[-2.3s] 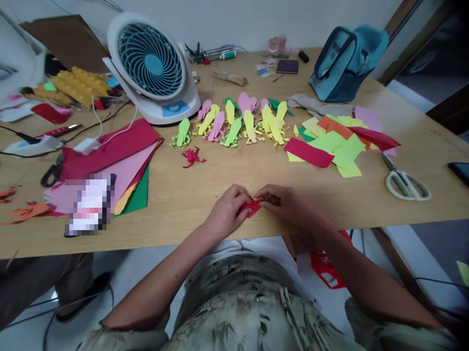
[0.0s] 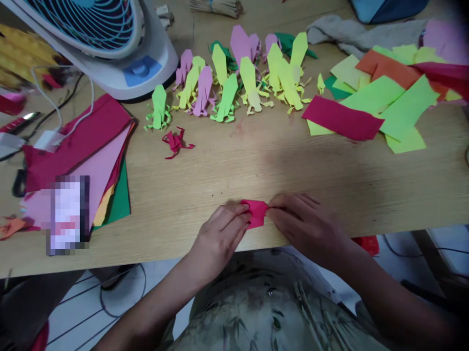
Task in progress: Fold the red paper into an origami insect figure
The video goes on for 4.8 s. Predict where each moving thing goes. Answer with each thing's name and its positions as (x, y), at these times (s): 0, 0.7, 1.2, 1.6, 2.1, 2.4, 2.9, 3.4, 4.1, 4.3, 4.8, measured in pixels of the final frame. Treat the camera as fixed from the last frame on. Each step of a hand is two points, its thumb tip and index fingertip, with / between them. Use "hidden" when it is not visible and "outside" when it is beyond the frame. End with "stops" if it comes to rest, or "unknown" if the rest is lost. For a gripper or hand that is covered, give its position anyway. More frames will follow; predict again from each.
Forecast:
left hand: (249, 227)/(255, 218) (246, 228)/(255, 219) (239, 236)/(256, 217) (240, 238)/(255, 218) (241, 237)/(255, 216) (241, 236)/(254, 216) (244, 237)/(254, 216) (244, 235)/(256, 214) (260, 249)/(254, 214) (263, 258)/(255, 213) (268, 261)/(257, 212)
right hand: (278, 220)/(267, 220) (267, 209)/(266, 215) (269, 205)/(270, 210) (267, 201)/(272, 207) (268, 200)/(270, 206) (273, 198)/(267, 199) (260, 230)/(255, 208) (263, 230)/(262, 199) (269, 225)/(259, 204) (266, 230)/(260, 204) (275, 229)/(267, 205)

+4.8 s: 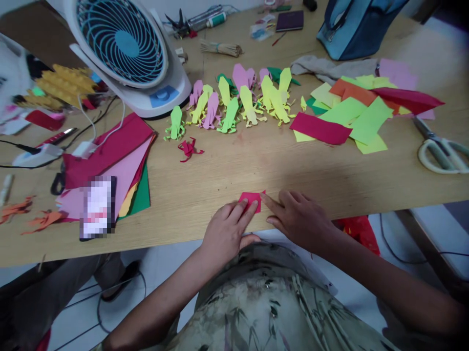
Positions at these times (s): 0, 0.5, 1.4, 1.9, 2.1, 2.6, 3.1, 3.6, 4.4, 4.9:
partly folded red origami paper: (251, 201) (253, 200) (245, 187) (249, 197) (252, 199) (253, 199) (253, 193) (251, 190) (245, 186) (245, 185)
left hand: (264, 242)/(255, 203) (251, 214)/(253, 195) (243, 188)/(241, 174) (245, 184)/(241, 179) (243, 184)/(239, 184) (244, 193)/(252, 185) (241, 192)/(246, 193) (240, 189)/(245, 190) (237, 188)/(240, 185) (234, 187)/(232, 187)
right hand: (270, 217)/(263, 197) (266, 197)/(260, 190) (244, 196)/(243, 173) (255, 191)/(248, 169) (253, 191)/(248, 174) (253, 190)/(248, 178) (253, 191)/(251, 176) (253, 185)/(252, 189) (245, 184)/(246, 180) (247, 183)/(249, 186)

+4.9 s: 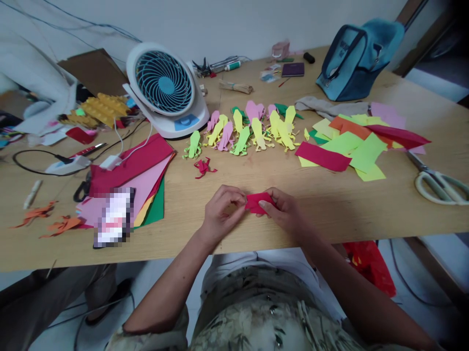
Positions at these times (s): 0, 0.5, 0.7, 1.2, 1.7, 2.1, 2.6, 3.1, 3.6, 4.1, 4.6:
left hand: (246, 204)/(245, 205) (249, 206)/(247, 206) (249, 205)/(246, 206) (250, 205)/(246, 207) (250, 204)/(246, 206) (249, 205)/(246, 206) (249, 201)/(247, 203) (249, 205)/(251, 201) (257, 206)/(254, 202) (257, 203)/(256, 204) (255, 199)/(249, 202)

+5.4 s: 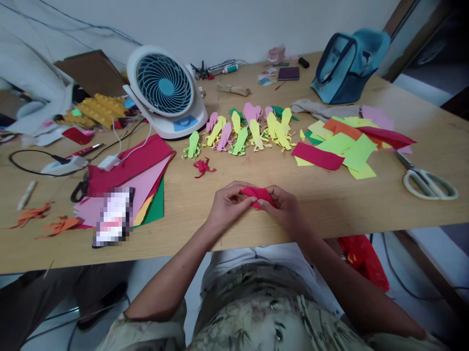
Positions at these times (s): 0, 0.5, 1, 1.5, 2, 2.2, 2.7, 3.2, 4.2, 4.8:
left hand: (258, 198)/(256, 198) (256, 198)/(251, 202) (257, 197)/(254, 183) (261, 195)/(260, 181) (265, 196)/(264, 185) (265, 197)/(265, 186) (269, 197)/(265, 196) (265, 196)/(256, 204) (264, 191)/(256, 198) (267, 193)/(258, 195)
right hand: (258, 201)/(259, 201) (260, 197)/(261, 204) (257, 200)/(259, 204) (258, 199)/(262, 205) (261, 199)/(258, 201) (262, 200)/(258, 201) (261, 202)/(260, 206) (259, 206)/(263, 211) (261, 200)/(256, 200) (260, 198)/(256, 198)

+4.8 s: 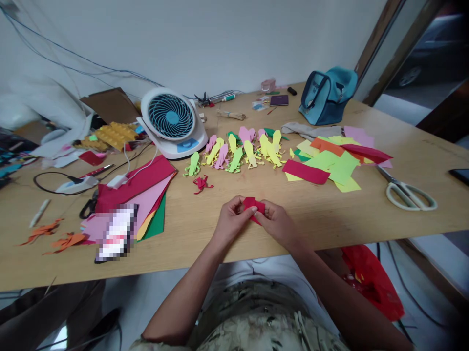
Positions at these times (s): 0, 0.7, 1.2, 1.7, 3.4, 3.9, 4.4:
left hand: (257, 207)/(251, 209) (249, 201)/(248, 210) (251, 201)/(251, 204) (251, 191)/(251, 206) (252, 197)/(250, 199) (253, 198)/(248, 200) (255, 201)/(250, 200)

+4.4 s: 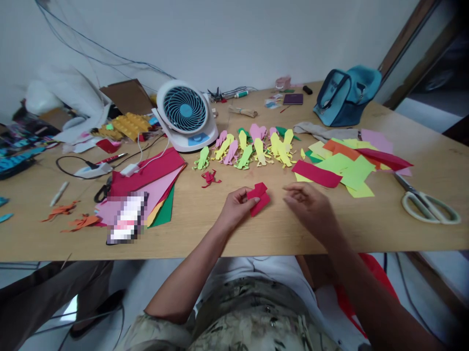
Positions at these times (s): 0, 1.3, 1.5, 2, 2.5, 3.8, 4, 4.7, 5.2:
partly folded red origami paper: (258, 198) (258, 183) (258, 183) (260, 181) (258, 183) (253, 195) (249, 193) stops
left hand: (263, 198)/(258, 198) (256, 192)/(255, 197) (255, 191)/(254, 197) (256, 195)/(258, 193) (255, 196)/(256, 204) (254, 188)/(248, 191) (249, 186)/(243, 191) (247, 184)/(244, 187) (248, 185)/(243, 187)

